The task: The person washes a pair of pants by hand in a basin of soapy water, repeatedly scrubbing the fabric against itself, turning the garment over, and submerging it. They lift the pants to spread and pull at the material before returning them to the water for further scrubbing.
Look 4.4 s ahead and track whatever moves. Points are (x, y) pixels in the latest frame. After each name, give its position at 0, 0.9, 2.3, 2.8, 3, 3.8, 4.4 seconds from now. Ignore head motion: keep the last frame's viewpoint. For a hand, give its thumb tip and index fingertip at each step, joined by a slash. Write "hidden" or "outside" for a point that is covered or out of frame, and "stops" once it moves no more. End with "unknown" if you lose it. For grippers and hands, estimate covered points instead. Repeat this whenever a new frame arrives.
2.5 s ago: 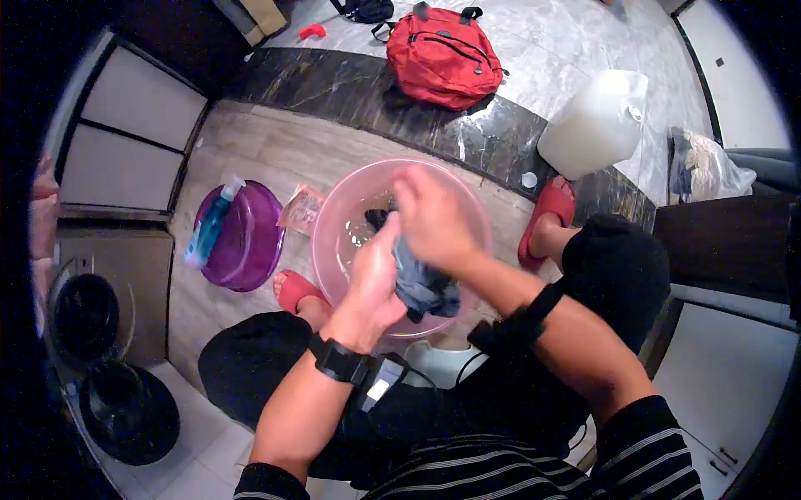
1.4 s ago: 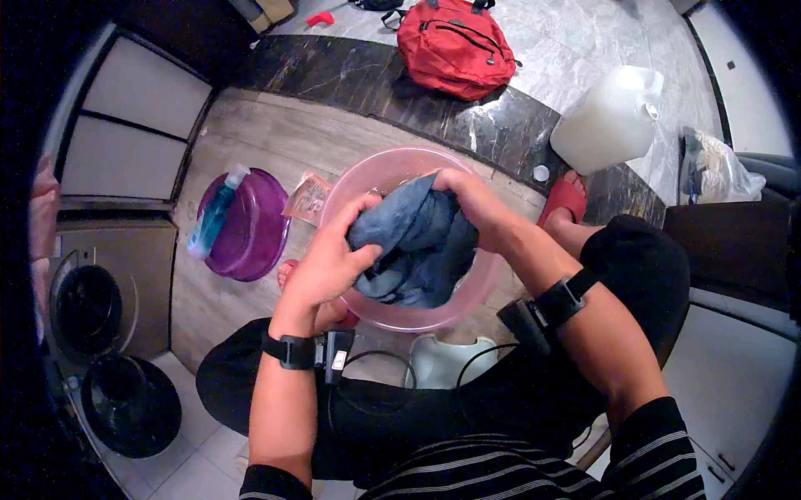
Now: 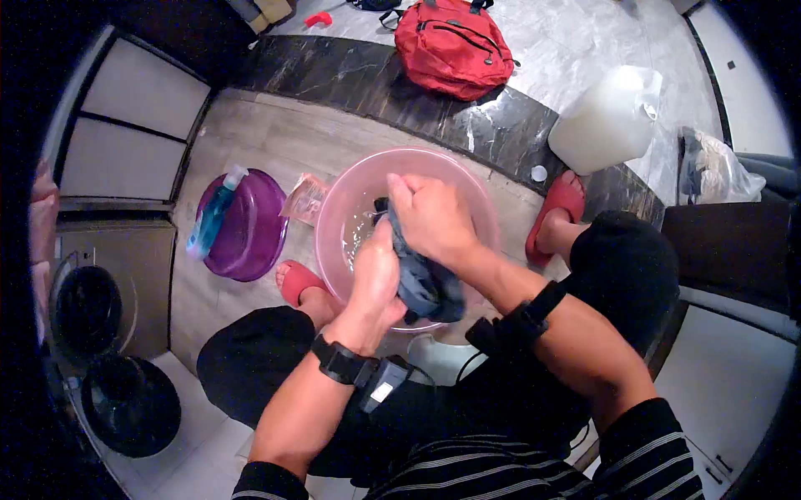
dark blue pants: (423, 275) (415, 256) (395, 248) (390, 241) (389, 238) (411, 272) (398, 235)
left hand: (384, 210)/(414, 216) (373, 198)/(400, 201) (343, 230)/(351, 192) (306, 211)/(321, 196) (303, 208)/(316, 189) (367, 199)/(391, 192) (327, 184)/(328, 177)
right hand: (390, 179)/(404, 202) (408, 171)/(415, 184) (418, 223)/(420, 209) (419, 188)/(400, 195) (422, 179)/(397, 181) (378, 194)/(389, 206) (422, 166)/(420, 162)

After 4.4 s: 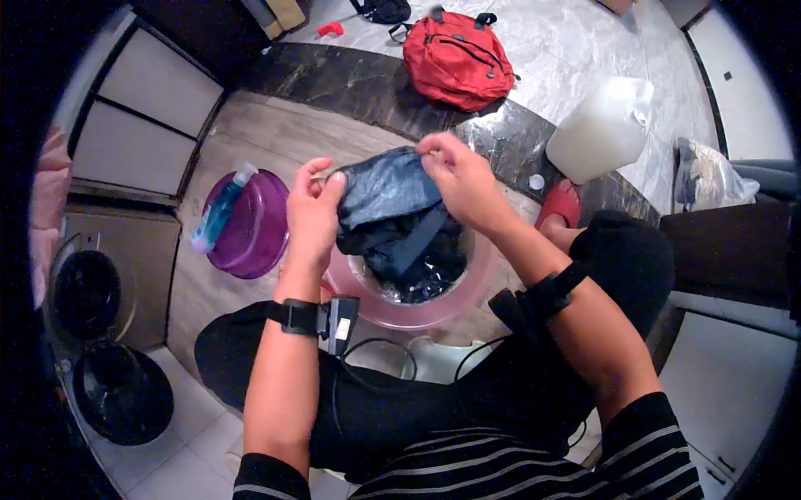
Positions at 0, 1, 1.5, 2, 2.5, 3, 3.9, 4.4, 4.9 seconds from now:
dark blue pants: (400, 225) (402, 226) (404, 235) (411, 244) (411, 234) (402, 233) (384, 209) (390, 224) (410, 245)
left hand: (337, 175)/(338, 169) (398, 253)/(376, 209) (403, 259)/(378, 219) (393, 266)/(392, 269) (378, 249)/(375, 234) (354, 244)/(355, 236) (344, 173)/(380, 175) (356, 185)/(385, 185) (391, 195)/(409, 197)
right hand: (425, 161)/(423, 159) (426, 250)/(414, 200) (424, 254)/(413, 211) (428, 247)/(432, 245) (439, 226)/(430, 214) (448, 200)/(446, 193) (389, 235)/(389, 217) (392, 184)/(397, 199) (405, 180)/(408, 200)

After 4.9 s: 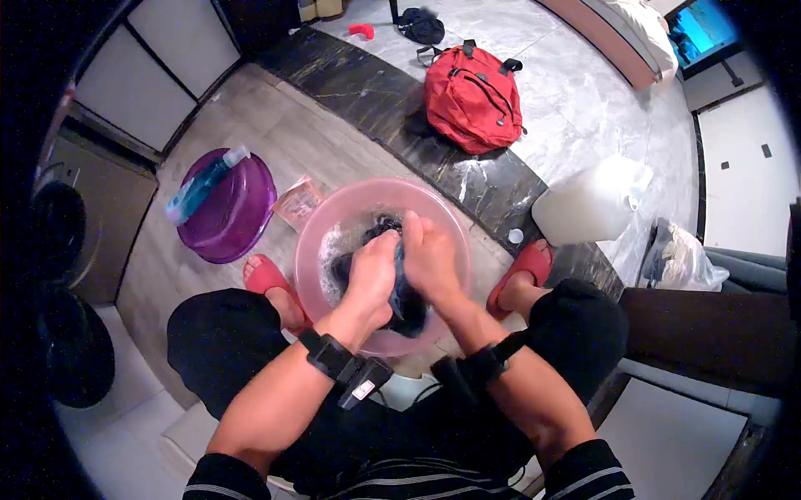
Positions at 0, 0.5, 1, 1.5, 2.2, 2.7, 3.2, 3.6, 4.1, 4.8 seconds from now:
dark blue pants: (398, 281) (400, 286) (400, 260) (392, 265) (386, 256) (406, 261) (411, 262) (392, 270) (404, 275) (389, 269)
left hand: (391, 229)/(407, 235) (394, 229)/(411, 240) (351, 199)/(381, 206) (319, 209)/(350, 216) (308, 208)/(322, 205) (343, 235)/(333, 215) (361, 234)/(376, 242) (352, 214)/(389, 224) (386, 248)/(381, 223) (355, 237)/(377, 224)
right hand: (408, 218)/(405, 238) (407, 214)/(407, 237) (464, 193)/(454, 210) (455, 207)/(458, 210) (462, 234)/(455, 223) (485, 224)/(471, 215) (477, 225)/(472, 211) (401, 292)/(416, 213) (422, 248)/(414, 240) (422, 256)/(421, 232)

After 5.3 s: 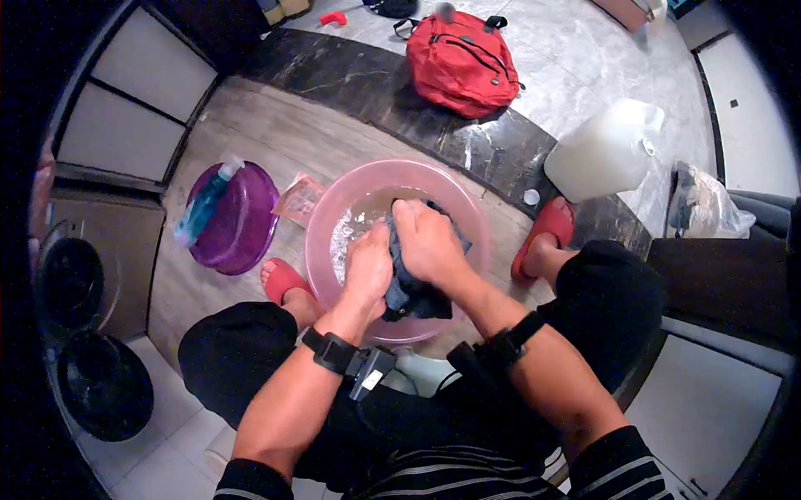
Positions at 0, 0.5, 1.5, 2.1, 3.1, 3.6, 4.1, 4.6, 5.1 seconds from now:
dark blue pants: (411, 278) (403, 280) (392, 250) (394, 233) (377, 239) (390, 242) (406, 240) (411, 244) (393, 264)
left hand: (383, 223)/(404, 229) (381, 229)/(397, 234) (308, 251)/(303, 220) (290, 234)/(280, 215) (244, 212)/(239, 200) (294, 228)/(282, 212) (329, 246)/(316, 216) (381, 243)/(369, 225) (344, 262)/(344, 262)
right hand: (390, 219)/(402, 219) (393, 215)/(402, 222) (462, 225)/(464, 211) (481, 185)/(483, 174) (468, 190)/(478, 166) (474, 179)/(473, 168) (481, 173)/(479, 155) (459, 167)/(461, 145) (405, 216)/(394, 188)

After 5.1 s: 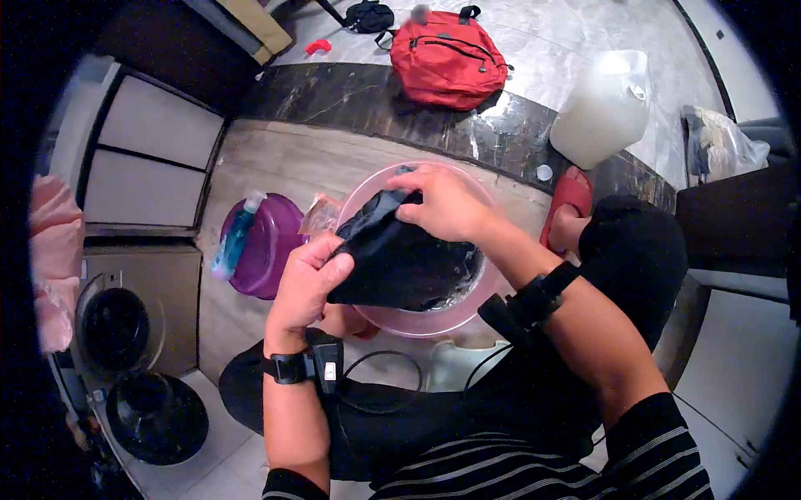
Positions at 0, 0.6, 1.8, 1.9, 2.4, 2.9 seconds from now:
dark blue pants: (400, 255) (399, 244) (418, 253) (417, 251) (417, 238) (418, 244)
left hand: (350, 258)/(353, 259) (334, 255)/(328, 251) (363, 264)/(356, 263) (375, 283)/(357, 266) (408, 274)/(381, 227) (418, 282)/(400, 246)
right hand: (407, 210)/(392, 187) (400, 175)/(405, 188) (444, 235)/(453, 223) (453, 271)/(454, 241) (447, 272)/(430, 214) (450, 275)/(440, 226)

